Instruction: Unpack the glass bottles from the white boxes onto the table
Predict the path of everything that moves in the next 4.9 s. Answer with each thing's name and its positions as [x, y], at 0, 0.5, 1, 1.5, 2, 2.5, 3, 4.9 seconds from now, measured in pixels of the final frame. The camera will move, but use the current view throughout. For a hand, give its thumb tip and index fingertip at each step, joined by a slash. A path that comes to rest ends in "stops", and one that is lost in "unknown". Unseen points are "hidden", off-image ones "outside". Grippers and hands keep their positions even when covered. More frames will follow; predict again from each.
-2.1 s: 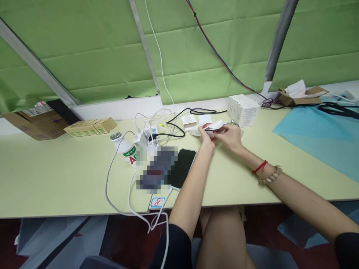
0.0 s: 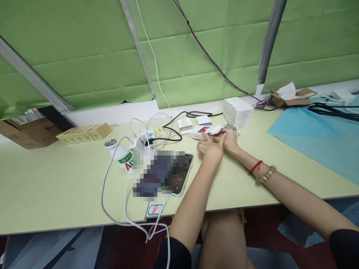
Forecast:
left hand: [225, 135]/[202, 133] [221, 134]/[199, 136] [219, 131]/[200, 131] [212, 134]/[200, 136] [208, 140]/[203, 138] [208, 141]/[203, 138] [209, 143]/[206, 138] [200, 128]/[209, 133]
right hand: [213, 137]/[214, 137] [213, 136]/[214, 136] [215, 135]/[215, 137] [214, 136]/[214, 134] [210, 138]/[213, 138] [210, 139]/[213, 140] [212, 141]/[216, 144] [210, 134]/[214, 139]

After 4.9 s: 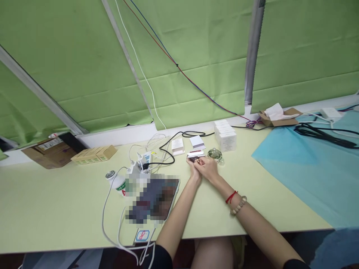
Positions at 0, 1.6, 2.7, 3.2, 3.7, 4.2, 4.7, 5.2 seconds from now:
white box with red picture: [195, 155] [187, 156] [187, 156] [188, 155] [196, 154] [192, 153] [191, 155] [192, 163]
pink glass bottle: [195, 160] [200, 163] [230, 148] [227, 152] stops
right hand: [197, 161]/[201, 167] [193, 168]/[197, 159] [226, 148]/[230, 143] [230, 146]/[231, 142] [201, 161]/[199, 160] [202, 160]/[196, 158] [199, 160]/[195, 159] [202, 159]/[196, 154]

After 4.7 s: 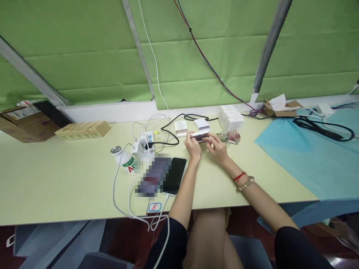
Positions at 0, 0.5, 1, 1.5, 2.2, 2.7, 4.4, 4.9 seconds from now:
white box with red picture: [200, 136] [202, 143] [206, 144] [205, 142] [209, 137] [197, 132] hidden [196, 136]
white cardboard insert: hidden [203, 137] [204, 138] [205, 137] [220, 133] [220, 127] [204, 114] [204, 114]
left hand: [192, 136]/[196, 135] [196, 137]/[200, 134] [196, 133]/[200, 131] [196, 134]/[200, 130] [211, 143]/[200, 127] [197, 143]/[185, 133] unknown
right hand: [208, 141]/[203, 140] [212, 139]/[206, 135] [212, 138]/[209, 134] [210, 138]/[208, 133] [222, 131]/[222, 134] [238, 126]/[236, 124] unknown

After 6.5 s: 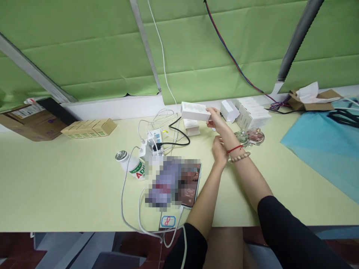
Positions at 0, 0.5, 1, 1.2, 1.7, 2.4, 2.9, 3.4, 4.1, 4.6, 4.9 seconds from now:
white box with red picture: [195, 112] [194, 120] stops
white bottle box: [260, 122] [260, 122] [260, 122] [260, 122] [260, 122] [261, 116] [263, 105] [218, 127] [217, 130] [219, 135] [212, 139]
left hand: [225, 142]/[224, 139] [223, 137]/[220, 138] [227, 142]/[221, 136] [224, 143]/[222, 136] [224, 143]/[223, 136] [224, 143]/[226, 139] [228, 141]/[221, 133] [222, 136]/[207, 131] stops
right hand: [206, 109]/[210, 107] [203, 124]/[205, 117] [199, 125]/[199, 119] [215, 111]/[215, 105] [251, 121]/[272, 107] [250, 120]/[269, 108] [250, 100]/[270, 84] [212, 121]/[220, 109] [210, 125]/[218, 123] [209, 129]/[218, 128] [200, 135]/[210, 134]

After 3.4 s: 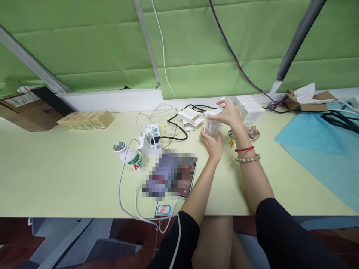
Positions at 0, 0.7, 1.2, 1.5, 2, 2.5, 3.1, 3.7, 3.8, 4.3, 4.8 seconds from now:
white bottle box: [214, 122] [212, 125] [214, 130] [207, 133] [206, 128] [208, 127] [207, 126] stops
right hand: [209, 117]/[217, 106] [207, 121]/[215, 119] [206, 125]/[214, 124] [197, 130]/[207, 130] [208, 121]/[210, 123] [209, 126]/[203, 125] [215, 128]/[211, 127] [214, 131]/[208, 127] [214, 131]/[207, 126] [207, 129]/[205, 125] [208, 129]/[205, 125]

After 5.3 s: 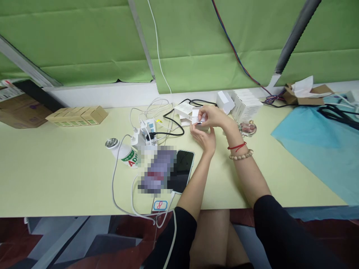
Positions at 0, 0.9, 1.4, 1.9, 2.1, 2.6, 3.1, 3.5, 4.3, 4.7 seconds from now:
right hand: [203, 124]/[200, 121] [206, 124]/[201, 120] [207, 121]/[202, 118] [207, 119]/[201, 114] [206, 116]/[202, 112] [204, 115]/[205, 118] [213, 113]/[206, 113] [209, 116]/[207, 115] [205, 125]/[207, 121] [205, 124]/[207, 118]

